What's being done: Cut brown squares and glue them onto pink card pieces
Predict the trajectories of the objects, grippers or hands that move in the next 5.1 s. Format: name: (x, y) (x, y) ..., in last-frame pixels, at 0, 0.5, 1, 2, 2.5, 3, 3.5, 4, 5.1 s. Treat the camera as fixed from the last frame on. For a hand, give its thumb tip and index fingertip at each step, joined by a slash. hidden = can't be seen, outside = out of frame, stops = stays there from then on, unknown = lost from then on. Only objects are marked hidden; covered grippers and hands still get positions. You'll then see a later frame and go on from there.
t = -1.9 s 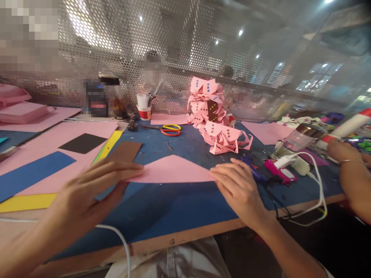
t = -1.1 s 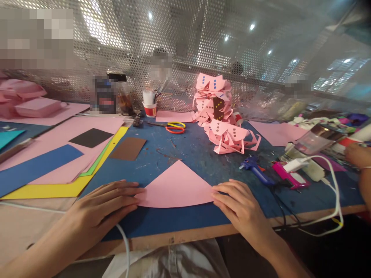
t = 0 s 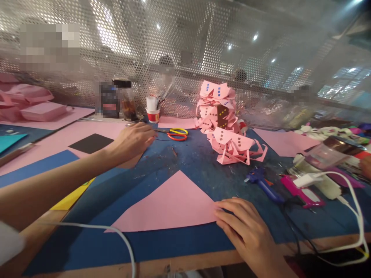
pink triangular paper sheet: (176, 205) (183, 200) (183, 199) (183, 193) stops
left hand: (155, 137)/(156, 138) (170, 215)/(172, 214) (168, 220)/(169, 224) (167, 213)/(169, 218) (168, 209)/(166, 213) (171, 209)/(167, 212) (171, 206)/(165, 211) (175, 208)/(164, 210) (178, 207)/(166, 210)
right hand: (222, 220)/(214, 215) (225, 217)/(216, 214) (218, 218)/(212, 216) (200, 214)/(199, 215) (192, 214)/(194, 215) (190, 209)/(194, 213) (187, 209)/(191, 211) (188, 208)/(192, 212) (199, 210)/(200, 212)

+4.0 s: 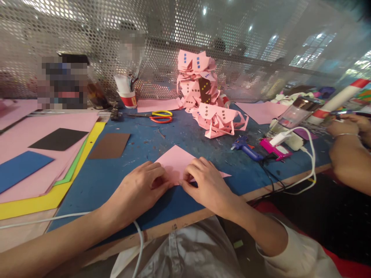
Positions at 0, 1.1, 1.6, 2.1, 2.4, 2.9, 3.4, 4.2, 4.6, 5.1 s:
right hand: (184, 180)/(188, 181) (194, 178)/(195, 180) (196, 179)/(195, 182) (195, 179)/(200, 180) (196, 179)/(204, 179) (203, 175)/(212, 177) (209, 177)/(213, 178) (216, 174)/(219, 176) (221, 173)/(220, 173) (231, 169)/(223, 171)

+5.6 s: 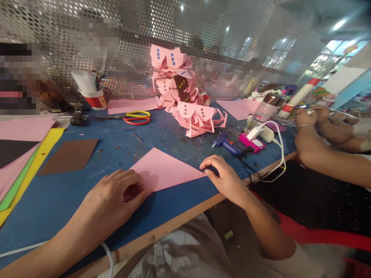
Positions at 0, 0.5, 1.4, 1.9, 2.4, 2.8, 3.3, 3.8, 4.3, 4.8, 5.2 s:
pink triangular paper sheet: (159, 171) (156, 172) (153, 174) (152, 175) (152, 175) (152, 176) (151, 176) (151, 176) (152, 176) (153, 174) (148, 169)
left hand: (149, 189)/(139, 194) (151, 189)/(140, 195) (131, 196)/(120, 201) (118, 198)/(108, 205) (112, 200)/(102, 206) (106, 202)/(97, 208) (103, 201)/(93, 208) (99, 203)/(86, 211) (128, 201)/(127, 199) (135, 193)/(128, 198) (135, 195)/(128, 198)
right hand: (209, 170)/(202, 169) (173, 185)/(173, 183) (166, 187)/(166, 188) (166, 187)/(167, 188) (166, 187)/(167, 189) (166, 187)/(167, 189) (167, 186)/(168, 189) (167, 186)/(168, 189) (166, 188)/(167, 189) (164, 187)/(166, 188) (145, 187)/(150, 188)

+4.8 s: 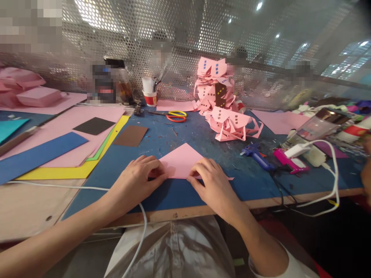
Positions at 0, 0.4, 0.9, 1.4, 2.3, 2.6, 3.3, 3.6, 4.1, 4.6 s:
pink triangular paper sheet: (183, 163) (180, 158) (180, 157) (182, 155) (180, 158) (181, 163) (183, 164) (185, 165) stops
left hand: (168, 174)/(162, 176) (167, 175)/(162, 176) (168, 174)/(161, 176) (166, 174)/(162, 176) (164, 174)/(162, 176) (158, 173)/(156, 174) (147, 174)/(148, 174) (146, 174)/(148, 173) (144, 174)/(146, 170) (140, 174)/(143, 169)
right hand: (191, 177)/(192, 178) (176, 171)/(179, 173) (175, 172)/(179, 173) (176, 174)/(178, 173) (182, 175)/(181, 174) (190, 176)/(187, 175) (202, 178)/(199, 175) (211, 178)/(207, 175) (225, 178)/(221, 176) (232, 179)/(224, 176)

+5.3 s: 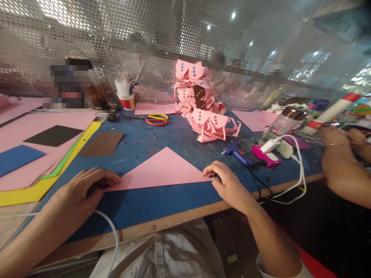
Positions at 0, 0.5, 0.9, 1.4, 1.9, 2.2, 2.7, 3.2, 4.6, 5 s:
left hand: (103, 188)/(116, 181) (118, 191)/(126, 186) (123, 190)/(135, 185) (124, 188)/(135, 185) (127, 188)/(131, 185) (128, 190)/(133, 185) (135, 190)/(139, 190) (134, 189)/(139, 190) (143, 187)/(147, 193) (146, 189)/(147, 194)
right hand: (219, 180)/(206, 177) (207, 179)/(205, 179) (204, 179)/(203, 181) (203, 178)/(203, 180) (184, 184)/(184, 186) (185, 184)/(186, 186) (188, 184)/(188, 186) (185, 185)/(186, 187) stops

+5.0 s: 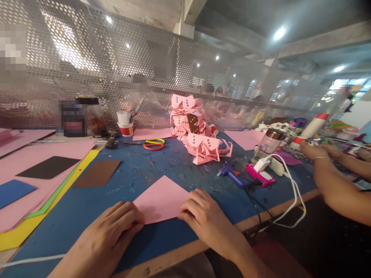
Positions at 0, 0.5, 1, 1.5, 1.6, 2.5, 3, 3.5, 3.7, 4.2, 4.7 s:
left hand: (142, 221)/(142, 228) (141, 223)/(143, 223) (141, 219)/(135, 222) (133, 220)/(128, 223) (131, 220)/(126, 222) (124, 221)/(117, 224) (118, 221)/(110, 225) (117, 222)/(110, 224) (114, 223)/(110, 225) (107, 224)/(108, 225) (118, 225)/(129, 216)
right hand: (180, 215)/(182, 217) (182, 212)/(184, 215) (182, 210)/(188, 212) (183, 210)/(190, 211) (184, 210)/(191, 210) (197, 206)/(202, 208) (204, 204)/(204, 206) (210, 203)/(204, 204) stops

